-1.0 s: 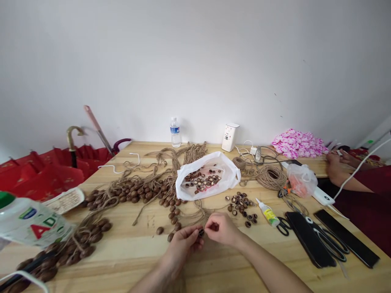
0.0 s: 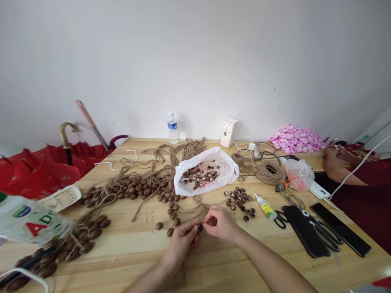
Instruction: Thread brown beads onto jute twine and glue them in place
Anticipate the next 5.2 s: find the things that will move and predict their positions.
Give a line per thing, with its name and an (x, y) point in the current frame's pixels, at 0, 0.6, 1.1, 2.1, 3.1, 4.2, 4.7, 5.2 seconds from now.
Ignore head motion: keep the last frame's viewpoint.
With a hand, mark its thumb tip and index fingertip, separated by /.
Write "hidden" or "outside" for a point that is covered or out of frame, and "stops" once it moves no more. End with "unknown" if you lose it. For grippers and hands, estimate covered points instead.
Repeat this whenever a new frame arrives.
right hand: (206, 224)/(206, 225) (207, 223)/(206, 226) (257, 177)/(254, 181) (219, 231)/(211, 230) (207, 233)/(204, 231) (203, 231)/(203, 231) (202, 230)/(206, 236) (207, 223)/(203, 223)

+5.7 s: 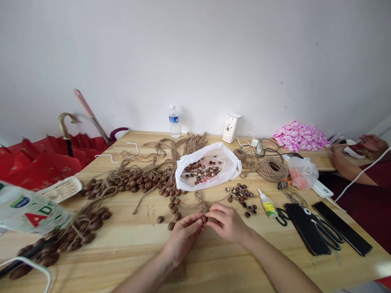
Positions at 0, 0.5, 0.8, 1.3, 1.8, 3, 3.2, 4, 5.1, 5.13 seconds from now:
right hand: (209, 222)/(205, 218) (209, 224)/(207, 223) (209, 225)/(208, 224) (210, 225)/(209, 223) (208, 222)/(210, 221) (201, 224)/(204, 225) (201, 224)/(205, 226) (205, 217)/(208, 222) (202, 224)/(202, 219) (202, 225)/(202, 220)

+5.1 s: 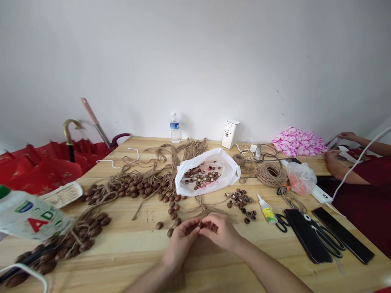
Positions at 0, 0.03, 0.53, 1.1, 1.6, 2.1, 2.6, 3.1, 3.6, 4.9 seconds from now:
brown shell bead: (200, 225) (200, 225) (201, 228) (201, 228) (199, 227) (193, 228) (186, 229) stops
left hand: (203, 227)/(202, 220) (203, 227)/(202, 220) (203, 230)/(203, 224) (203, 229)/(204, 224) (197, 228)/(202, 222) (184, 229)/(190, 228) (185, 214)/(188, 205) (194, 229)/(203, 219) (209, 245)/(215, 244) (206, 252)/(220, 257)
right hand: (201, 230)/(201, 225) (201, 231)/(201, 226) (200, 229)/(202, 232) (201, 228)/(202, 233) (200, 229)/(199, 230) (205, 223)/(204, 225) (215, 208)/(212, 209) (204, 228)/(204, 234) (247, 190)/(242, 190) (226, 210)/(223, 209)

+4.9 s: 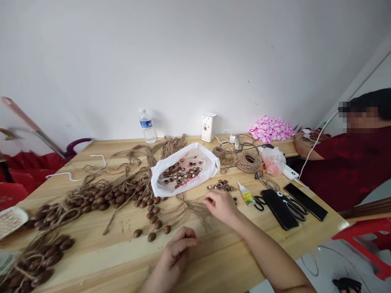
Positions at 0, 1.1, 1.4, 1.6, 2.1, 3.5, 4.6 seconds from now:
glue bottle with yellow label: (246, 195) (246, 195) (246, 195) (246, 195) (246, 195) (206, 209) (189, 208)
dark bead half shell: hidden hidden (187, 233) (187, 232) (186, 230) (184, 225) (184, 230)
left hand: (189, 245)/(202, 246) (186, 229)/(191, 224) (187, 229)/(195, 229) (188, 228)/(192, 232) (186, 229)/(190, 224) (181, 226)/(187, 221) (181, 228)/(186, 228)
right hand: (206, 201)/(204, 200) (187, 227)/(184, 226) (188, 227)/(187, 231) (187, 231)/(184, 230) (183, 240)/(180, 228) (210, 211)/(202, 203) (180, 219)/(183, 206)

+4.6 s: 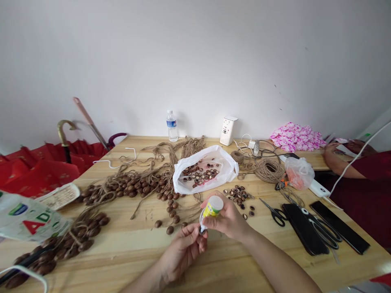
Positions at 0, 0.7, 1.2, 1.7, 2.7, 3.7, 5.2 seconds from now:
glue bottle with yellow label: (211, 211) (215, 204) (216, 204) (215, 205) (216, 206) (220, 204) (215, 212)
right hand: (203, 221)/(205, 208) (211, 198)/(211, 199) (211, 199)/(210, 199) (209, 203)/(210, 201) (210, 207)/(210, 201) (214, 208)/(215, 200) (209, 218)/(209, 207)

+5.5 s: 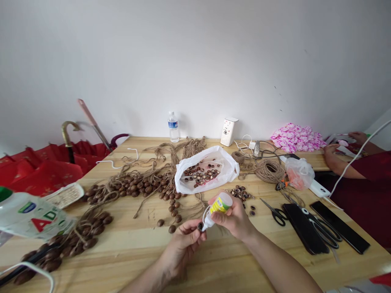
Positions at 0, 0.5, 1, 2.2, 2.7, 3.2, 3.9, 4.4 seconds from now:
right hand: (211, 216)/(211, 206) (213, 212)/(214, 204) (211, 224)/(210, 209) (212, 223)/(212, 207) (211, 228)/(210, 212) (211, 227)/(211, 210) (213, 224)/(211, 207) (210, 226)/(210, 210)

